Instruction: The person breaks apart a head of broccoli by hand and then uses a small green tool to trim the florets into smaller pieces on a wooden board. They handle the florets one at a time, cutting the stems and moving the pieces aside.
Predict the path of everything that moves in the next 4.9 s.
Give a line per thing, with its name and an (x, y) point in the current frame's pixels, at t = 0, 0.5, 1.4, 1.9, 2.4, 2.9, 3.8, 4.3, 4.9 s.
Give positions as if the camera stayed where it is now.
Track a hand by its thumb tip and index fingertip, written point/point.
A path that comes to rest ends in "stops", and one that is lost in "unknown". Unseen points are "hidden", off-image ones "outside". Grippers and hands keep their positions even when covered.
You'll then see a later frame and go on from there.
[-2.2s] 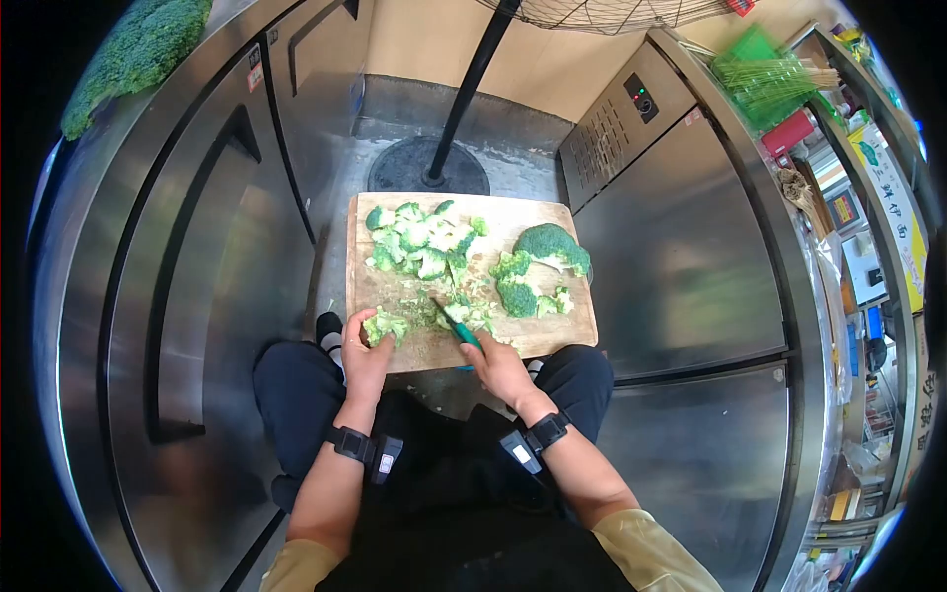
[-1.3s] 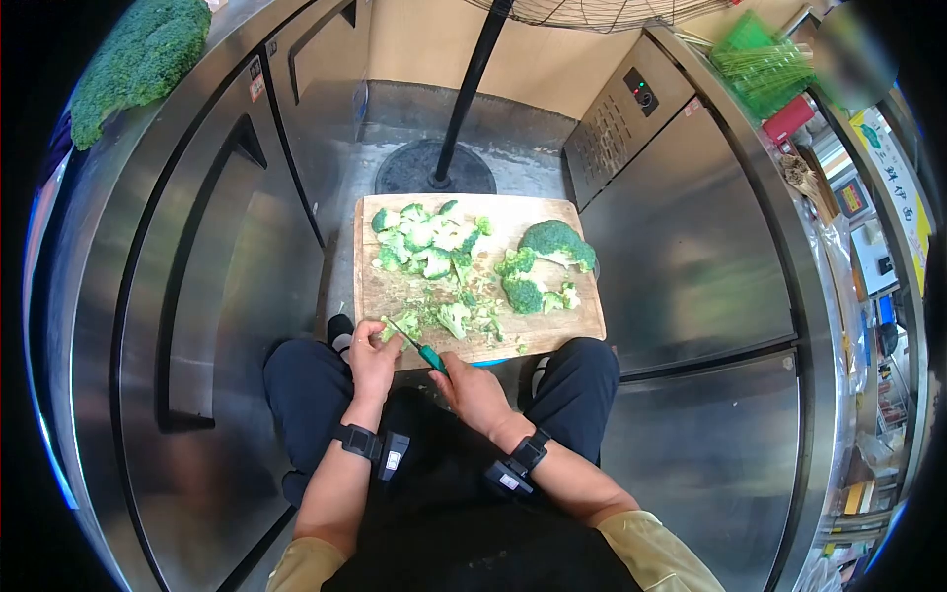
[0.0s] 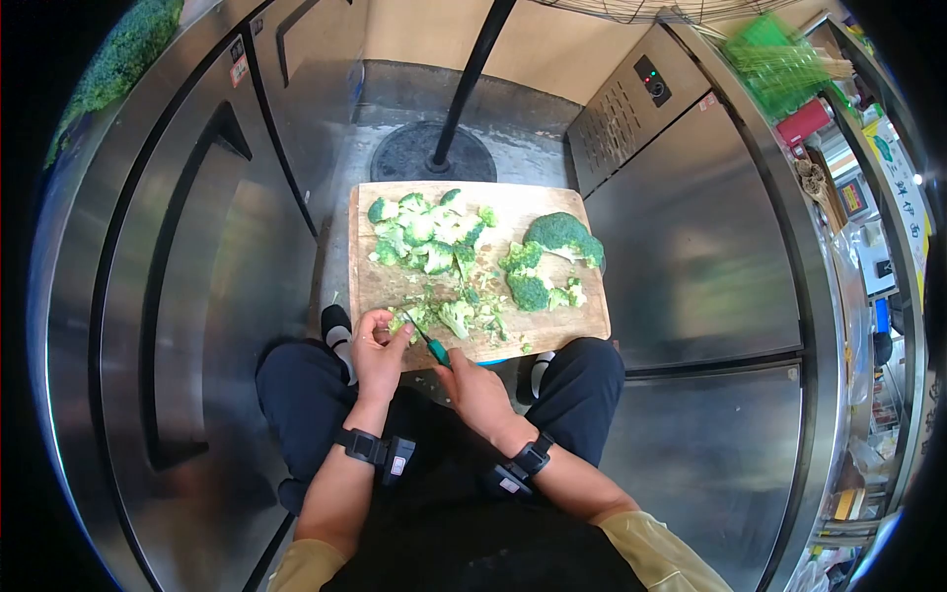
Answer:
green utility knife: (435, 348) (440, 345) (435, 345) (436, 341) (434, 341) (434, 322) (453, 298) (449, 299) (443, 302)
pale green broccoli floret: (404, 320) (405, 316) (406, 325) (404, 322) (384, 314) (380, 309) (363, 311) stops
dark-topped broccoli floret: hidden hidden hidden hidden hidden (426, 336) (423, 324) (419, 332) (404, 318)
left hand: (408, 327)/(393, 319) (405, 320)/(392, 306) (408, 330)/(399, 319) (410, 325)/(402, 314) (372, 312)/(376, 304) (394, 322)/(375, 303) (408, 330)/(396, 303) (414, 331)/(418, 313) (396, 321)/(398, 301)
right hand: (440, 369)/(455, 364) (447, 369)/(461, 363) (441, 366)/(455, 360) (442, 360)/(460, 356) (439, 358)/(453, 353) (448, 344)/(445, 319) (439, 330)/(445, 330) (436, 332)/(438, 326) (426, 331)/(431, 327)

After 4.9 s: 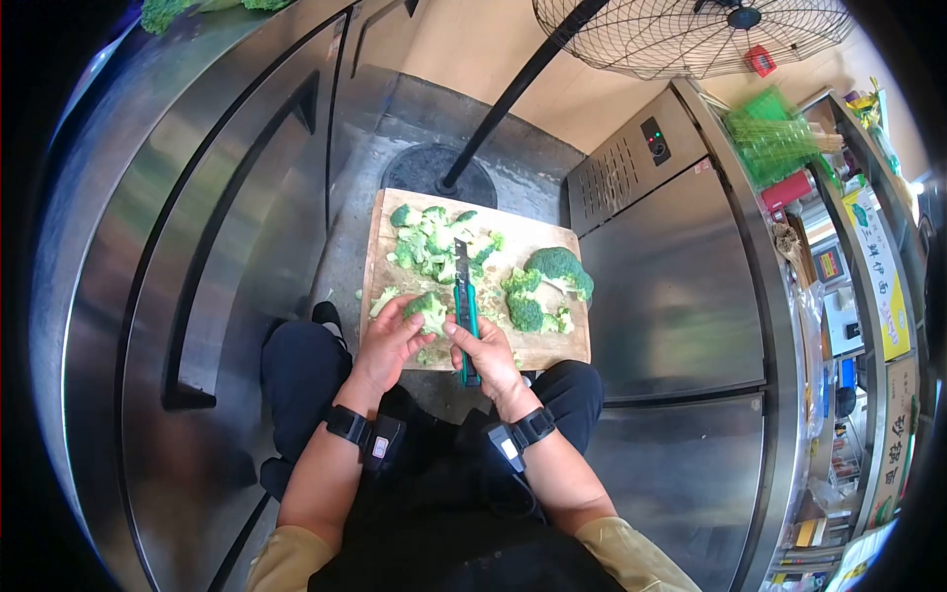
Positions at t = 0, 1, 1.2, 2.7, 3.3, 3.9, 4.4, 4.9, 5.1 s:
green utility knife: (465, 303) (508, 297) (508, 294) (484, 316) (453, 331) (475, 297) (467, 307) (469, 313) (497, 295)
dark-topped broccoli floret: (426, 312) (447, 348) (438, 317) (422, 312) (409, 311) (430, 313) (430, 337) (440, 354) (458, 314)
left hand: (420, 314)/(421, 297) (447, 348)/(448, 327) (436, 329)/(432, 302) (427, 322)/(416, 304) (417, 322)/(410, 308) (417, 313)/(417, 299) (442, 345)/(444, 328) (443, 339)/(443, 337) (383, 301)/(384, 293)
right hand: (446, 326)/(449, 325) (478, 307)/(480, 319) (486, 305)/(489, 315) (473, 330)/(485, 322) (451, 348)/(469, 341) (450, 322)/(451, 307) (447, 333)/(451, 330) (455, 342)/(454, 341) (479, 317)/(477, 313)

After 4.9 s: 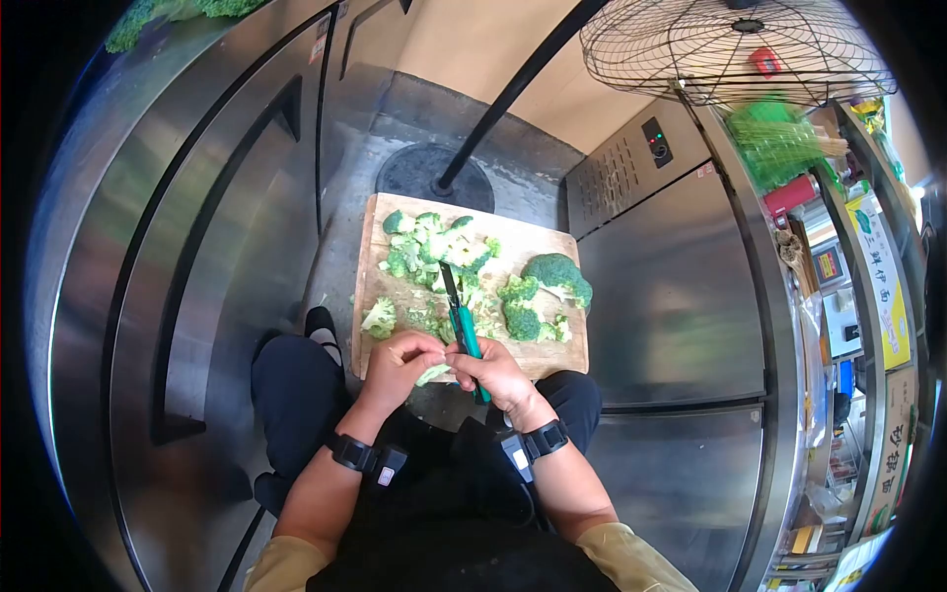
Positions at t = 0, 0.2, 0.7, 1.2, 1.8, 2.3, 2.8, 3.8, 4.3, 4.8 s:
green utility knife: (463, 327) (492, 307) (510, 269) (469, 321) (462, 313) (454, 324) (458, 318) (419, 356) (415, 349) (413, 339)
pale green broccoli floret: (379, 317) (379, 317) (380, 315) (413, 319) (419, 319) (409, 324) (428, 329) (401, 324) stops
dark-topped broccoli floret: (434, 370) (452, 327) (470, 258) hidden hidden hidden hidden hidden hidden hidden
left hand: (436, 355)/(436, 352) (374, 315)/(375, 307) (384, 335)/(368, 307) (396, 326)/(395, 312) (386, 321)/(403, 322) (401, 326)/(403, 313) (423, 343)/(419, 324) (397, 336)/(385, 322) stops
right hand: (449, 358)/(447, 356) (474, 330)/(472, 326) (487, 281)/(491, 281) (448, 345)/(450, 330) (438, 334)/(439, 324) (430, 344)/(434, 333) (439, 336)/(445, 324) (421, 377)/(436, 370) (417, 370)/(433, 369) (413, 357)/(430, 354)

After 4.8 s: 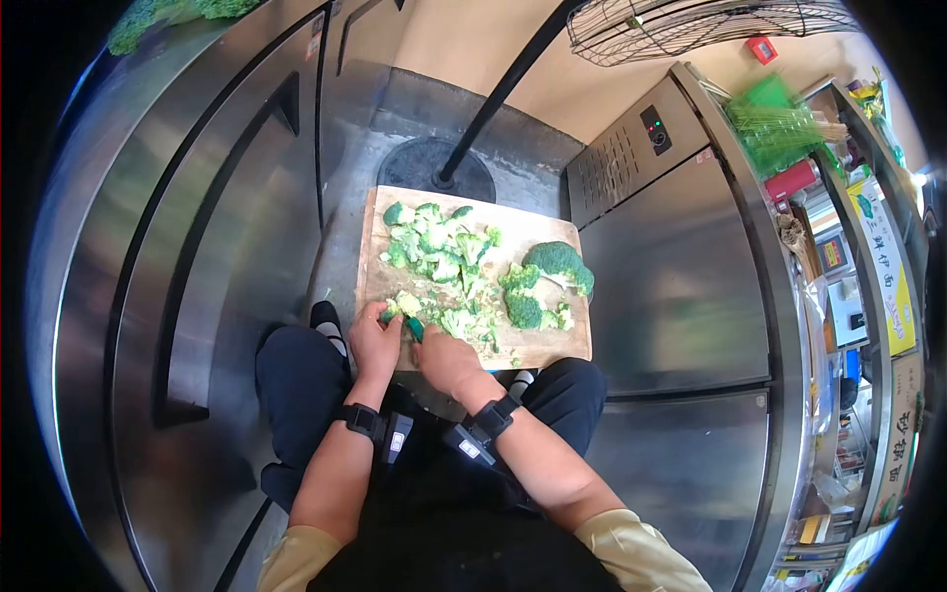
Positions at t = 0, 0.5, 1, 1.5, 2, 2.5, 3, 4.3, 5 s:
green utility knife: (414, 327) (422, 336) (426, 338) (425, 338) (435, 328) (441, 279) (440, 281) (507, 249) (523, 299)
pale green broccoli floret: (400, 308) (396, 310) (396, 313) (402, 313) (373, 307) (407, 311) (400, 316) (475, 247) (476, 248)
left hand: (398, 319)/(385, 310) (396, 320)/(389, 309) (399, 313)/(395, 304) (403, 316)/(398, 305) (361, 308)/(362, 293) (396, 316)/(405, 293) (407, 321)/(404, 307) (400, 310)/(400, 303) (424, 308)/(425, 280)
right hand: (415, 345)/(432, 342) (423, 357)/(441, 354) (427, 355)/(443, 352) (426, 356)/(443, 352) (432, 345)/(449, 342) (415, 308)/(427, 291) (442, 302)/(453, 283) (486, 255)/(486, 255) (507, 323)/(507, 317)

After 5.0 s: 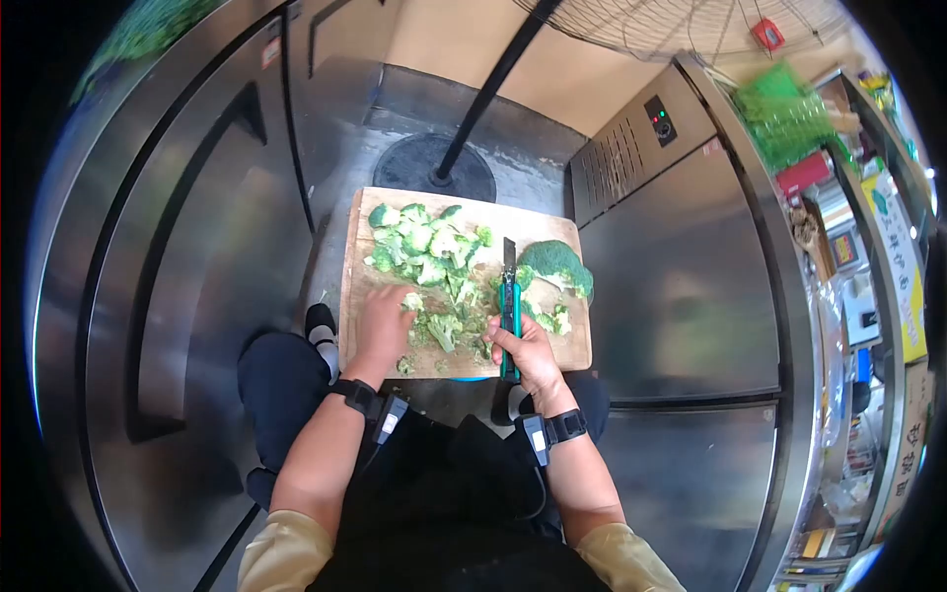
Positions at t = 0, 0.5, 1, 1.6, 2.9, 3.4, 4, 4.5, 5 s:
green utility knife: (509, 305) (616, 321) (588, 334) (590, 333) (574, 326) (584, 323) (640, 341) (607, 327) (554, 326)
light green broccoli floret with stem: (444, 330) (444, 330) (444, 330) (450, 323) (541, 313) (551, 311) (618, 318) (572, 314) (503, 337)
small pale broccoli stem piece: (413, 302) (488, 324) (559, 328) (552, 331) stops
left hand: (407, 314)/(407, 285) (499, 331)/(501, 311) (563, 347)/(573, 328) (455, 342)/(458, 312) (440, 327)/(419, 300) (470, 329)/(465, 307) (505, 307)/(507, 299) (557, 311)/(553, 296) (508, 345)/(508, 320)
right hand: (491, 331)/(492, 324) (602, 325)/(601, 319) (574, 336)/(574, 332) (569, 340)/(572, 337) (558, 328)/(556, 322) (569, 325)/(566, 316) (632, 333)/(630, 326) (592, 331)/(588, 319) (531, 348)/(534, 333)

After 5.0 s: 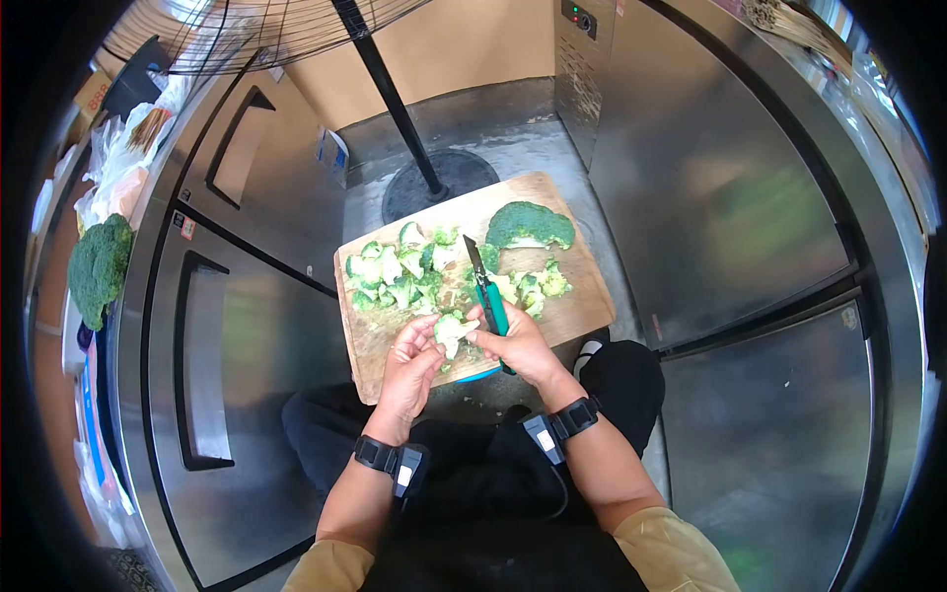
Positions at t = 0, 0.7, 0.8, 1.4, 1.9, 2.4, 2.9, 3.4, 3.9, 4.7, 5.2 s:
green utility knife: (491, 302) (450, 300) (454, 299) (457, 297) (456, 294) (449, 301) (433, 321) (446, 303) (416, 350) (413, 368) (407, 370)
light green broccoli floret with stem: (453, 332) (417, 314) (416, 313) (418, 307) (418, 318) (413, 335) (405, 337) (390, 335) (378, 362) stops
left hand: (439, 342)/(438, 317) (412, 329)/(411, 321) (412, 329)/(409, 324) (411, 323)/(407, 310) (405, 330)/(403, 319) (399, 340)/(398, 333) (412, 341)/(410, 326) (385, 341)/(382, 330) (385, 368)/(374, 358) (384, 364)/(377, 361) (382, 361)/(377, 361)
right hand: (468, 336)/(471, 318) (429, 327)/(436, 316) (429, 329)/(436, 319) (429, 321)/(436, 311) (434, 325)/(435, 312) (431, 335)/(431, 326) (428, 335)/(432, 322) (429, 327)/(430, 317) (424, 370)/(435, 356) (420, 387)/(433, 375) (420, 388)/(429, 383)

